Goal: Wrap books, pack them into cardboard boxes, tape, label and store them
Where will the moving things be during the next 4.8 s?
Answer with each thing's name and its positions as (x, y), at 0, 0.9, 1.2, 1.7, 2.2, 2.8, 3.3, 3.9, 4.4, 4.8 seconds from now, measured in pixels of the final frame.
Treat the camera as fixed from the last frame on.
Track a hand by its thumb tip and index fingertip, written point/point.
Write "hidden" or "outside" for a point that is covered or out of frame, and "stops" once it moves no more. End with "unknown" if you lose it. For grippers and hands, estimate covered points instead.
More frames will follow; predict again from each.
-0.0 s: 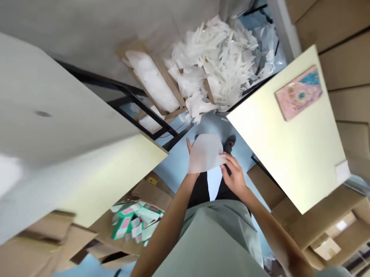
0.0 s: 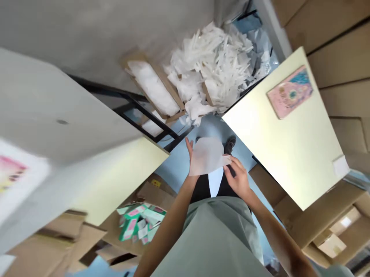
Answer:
translucent white foam wrapping sheet: (207, 155) (323, 164) (316, 162) (313, 159) (299, 156) (302, 155) stops
pink illustrated book: (290, 92) (290, 92) (290, 92) (290, 92) (290, 92) (290, 92) (290, 92) (287, 95) (322, 147) (307, 162)
right hand: (226, 166)/(221, 160) (341, 170)/(332, 165) (331, 153)/(327, 151) (322, 166)/(316, 158) (299, 149)/(300, 142) (297, 158)/(305, 155) (311, 153)/(318, 148) (285, 110)/(288, 106) (317, 159)/(311, 155) (311, 173)/(307, 170)

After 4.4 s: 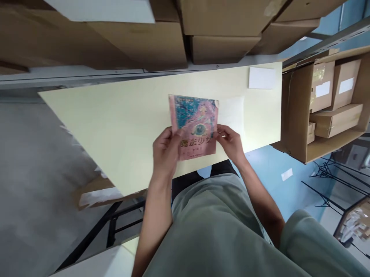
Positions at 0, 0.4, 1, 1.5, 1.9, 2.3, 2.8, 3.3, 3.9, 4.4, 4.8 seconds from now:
translucent white foam wrapping sheet: (230, 114) (230, 114) (230, 114) (199, 134) (205, 119) (208, 121) (204, 130) (93, 136) (61, 114) (68, 110) (41, 172)
pink illustrated book: (195, 127) (228, 121) (227, 121) (208, 124) (205, 121) (205, 122) (205, 128) (128, 130) (100, 112) (90, 106) (97, 123)
left hand: (183, 128)/(182, 135) (217, 128)/(217, 125) (197, 129)/(184, 126) (178, 143)/(176, 147) (214, 127)/(213, 125) (207, 135)/(201, 126) (202, 131)/(198, 140) (113, 141)/(115, 143) (82, 129)/(82, 119) (85, 129)/(82, 109) (130, 269)/(133, 260)
right hand: (213, 132)/(212, 127) (244, 123)/(240, 121) (243, 125)/(239, 122) (225, 125)/(221, 123) (222, 121)/(217, 122) (215, 122)/(218, 123) (218, 123)/(220, 124) unknown

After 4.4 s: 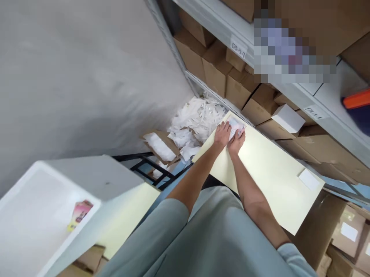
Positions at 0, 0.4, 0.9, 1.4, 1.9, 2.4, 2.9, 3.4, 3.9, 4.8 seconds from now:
translucent white foam wrapping sheet: (234, 126) (223, 130) stops
brown cardboard box with white label: (78, 266) (78, 266) (78, 266) (68, 264) outside outside (227, 165) (279, 179) (272, 175) (287, 192)
left hand: (228, 132)/(232, 126) (187, 201)/(188, 199) outside outside outside outside outside/(195, 223) (275, 200)/(266, 179) (254, 171)/(254, 148) (290, 176)/(282, 166)
right hand: (233, 134)/(237, 129) (214, 168)/(219, 155) outside outside outside unknown

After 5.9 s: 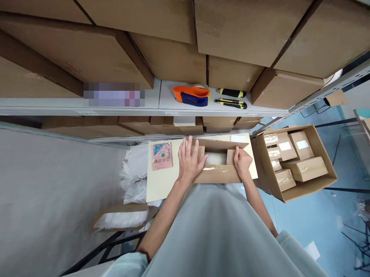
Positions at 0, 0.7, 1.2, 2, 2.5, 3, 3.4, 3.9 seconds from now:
brown cardboard box with white label: (216, 162) (211, 165) (216, 158) (226, 153) stops
orange and blue tape dispenser: (191, 95) (191, 95) (191, 95) (186, 95) (201, 127) (213, 161) (213, 174) (221, 176)
left hand: (207, 154)/(199, 141) (199, 158)/(191, 150) (198, 156)/(187, 143) (184, 104)/(186, 106) (184, 153)/(185, 148) (200, 181)/(202, 177) (207, 185)/(203, 168) (220, 180)/(219, 180)
right hand: (237, 148)/(236, 157) (233, 156)/(241, 148) (234, 149)/(243, 139) (190, 101)/(192, 93) (197, 138)/(197, 130) (203, 180)/(201, 168) (212, 192)/(209, 179) (222, 189)/(222, 181)

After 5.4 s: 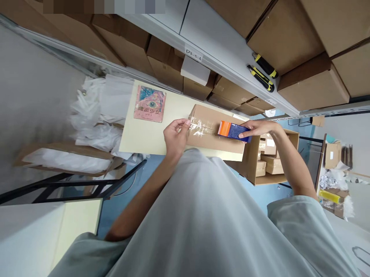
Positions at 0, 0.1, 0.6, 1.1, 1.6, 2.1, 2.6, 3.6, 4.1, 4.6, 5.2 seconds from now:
brown cardboard box with white label: (213, 131) (213, 131) (213, 131) (217, 133) (210, 129) (202, 129) (206, 128) (232, 139) (232, 139) (225, 132) (225, 126)
orange and blue tape dispenser: (234, 132) (233, 131) (225, 132) (224, 134) (229, 133) (272, 143) (255, 140) (244, 75) (224, 47) (227, 46) (227, 46)
right hand: (239, 139)/(241, 140) (238, 140)/(240, 140) (227, 140)/(232, 140) (222, 141)/(231, 142) (230, 144)/(235, 144) (279, 150)/(276, 152) (257, 147)/(261, 149) (246, 93)/(246, 89) (234, 59)/(236, 46) (235, 136)/(245, 134) (242, 146)/(239, 141)

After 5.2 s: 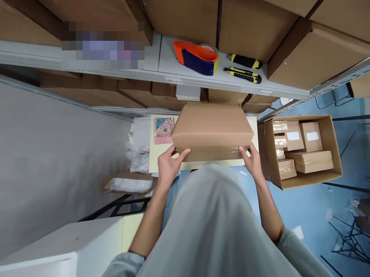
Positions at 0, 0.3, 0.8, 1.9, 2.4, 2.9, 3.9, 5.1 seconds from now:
pink illustrated book: (164, 130) (164, 130) (164, 130) (164, 130) (164, 130) (164, 130) (162, 131) (147, 134)
brown cardboard box with white label: (212, 132) (211, 137) (209, 140) (210, 134) (209, 133) (207, 134) (226, 139) (226, 139)
left hand: (188, 149)/(184, 145) (190, 161)/(190, 159) (180, 129)/(184, 129) (189, 137)/(183, 129) (197, 140)/(189, 129) (215, 152)/(217, 152) (138, 139)/(132, 140) (139, 134)/(142, 133)
right hand: (240, 147)/(239, 143) (233, 157)/(232, 157) (236, 131)/(230, 140) (236, 135)/(238, 130) (235, 132)/(233, 124) (233, 122)/(230, 110) (166, 138)/(173, 135) (154, 144)/(154, 139)

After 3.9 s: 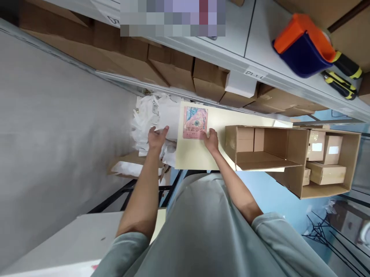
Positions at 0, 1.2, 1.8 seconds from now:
translucent white foam wrapping sheet: (169, 119) (184, 124) (282, 141)
pink illustrated book: (195, 123) (192, 128) (314, 154)
left hand: (167, 128)/(158, 127) (187, 131)/(184, 128) (292, 160)/(277, 146)
right hand: (202, 133)/(207, 129) (197, 142)/(197, 136) (307, 152)/(301, 140)

